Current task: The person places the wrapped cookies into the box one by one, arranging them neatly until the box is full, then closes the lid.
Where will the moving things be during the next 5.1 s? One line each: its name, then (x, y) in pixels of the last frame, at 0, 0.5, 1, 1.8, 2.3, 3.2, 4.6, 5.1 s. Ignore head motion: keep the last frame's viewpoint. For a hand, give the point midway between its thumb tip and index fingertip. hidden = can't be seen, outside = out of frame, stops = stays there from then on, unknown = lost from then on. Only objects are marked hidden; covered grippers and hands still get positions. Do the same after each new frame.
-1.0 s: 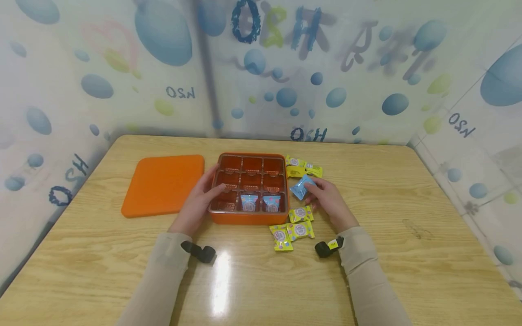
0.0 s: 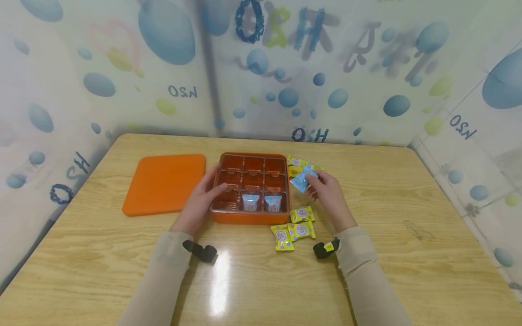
blue wrapped cookie: (304, 179) (292, 176) (274, 180) (245, 195) (240, 199) (237, 199) (229, 202) (228, 204)
right hand: (302, 175) (291, 172) (273, 176) (246, 193) (240, 199) (238, 197) (232, 200) (232, 200)

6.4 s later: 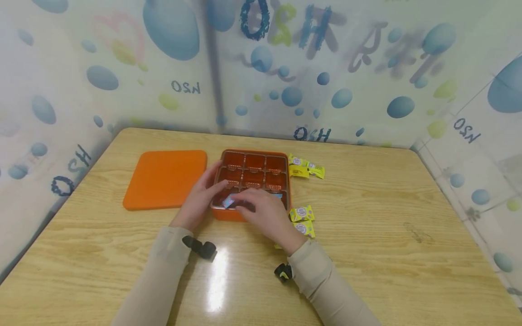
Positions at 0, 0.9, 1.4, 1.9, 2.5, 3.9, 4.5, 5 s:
right hand: (229, 203) (228, 205) (229, 204) (229, 204) (230, 205) (239, 201) (271, 195) (296, 190)

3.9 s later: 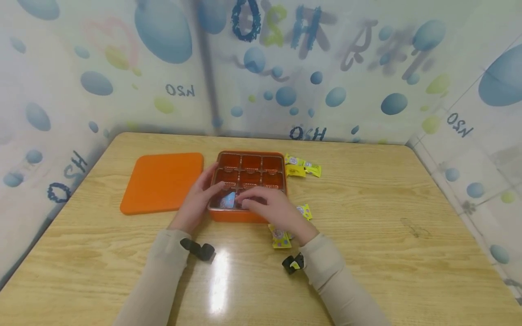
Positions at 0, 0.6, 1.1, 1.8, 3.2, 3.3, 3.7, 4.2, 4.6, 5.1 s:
yellow wrapped cookie: (304, 212) (304, 212) (304, 212) (304, 212) (298, 209) (297, 209) (298, 206) (299, 202) (299, 198) (297, 196)
right hand: (235, 201) (267, 194) (292, 189) (291, 199) (289, 207) (289, 207) (291, 204) (290, 198) (288, 196) (287, 195)

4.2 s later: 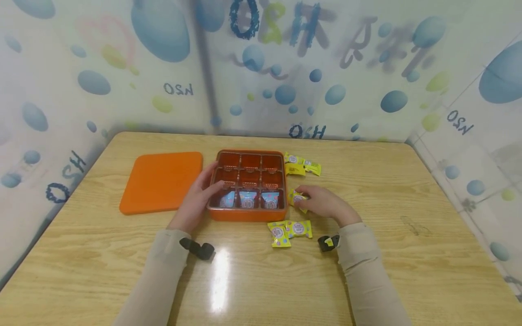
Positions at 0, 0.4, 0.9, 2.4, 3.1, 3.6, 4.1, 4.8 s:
yellow wrapped cookie: (299, 201) (298, 197) (297, 196) (297, 178) (285, 180) (280, 180) (277, 182) (274, 184)
right hand: (290, 197) (288, 195) (287, 194) (288, 174) (277, 176) (274, 176) (272, 179) (270, 184)

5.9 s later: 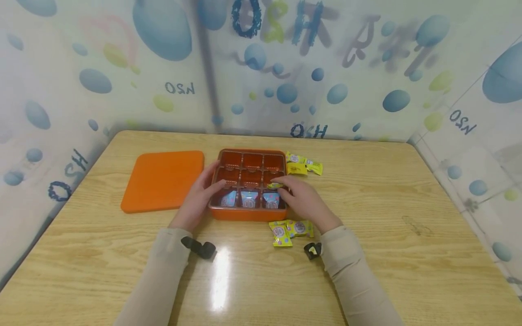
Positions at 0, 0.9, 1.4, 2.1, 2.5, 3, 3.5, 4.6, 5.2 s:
yellow wrapped cookie: (300, 228) (300, 228) (300, 228) (300, 228) (300, 228) (300, 228) (300, 228) (298, 228) (301, 214)
right hand: (270, 185) (270, 187) (270, 188) (268, 188) (274, 179) (290, 194) (286, 206) (289, 225) (292, 214)

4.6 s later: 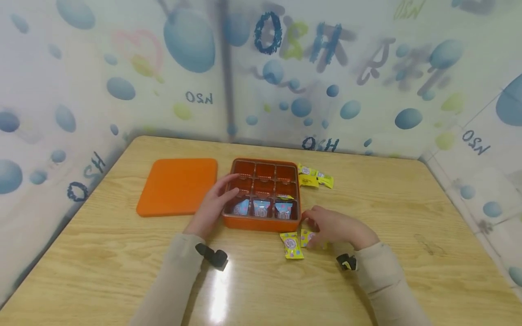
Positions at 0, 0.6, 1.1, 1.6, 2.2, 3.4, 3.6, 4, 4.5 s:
yellow wrapped cookie: (310, 238) (313, 224) (313, 218) (313, 215) (314, 210) (295, 193) (289, 193) (287, 190) (283, 186)
right hand: (300, 235) (304, 223) (304, 214) (304, 209) (303, 201) (289, 192) (284, 193) (281, 189) (276, 184)

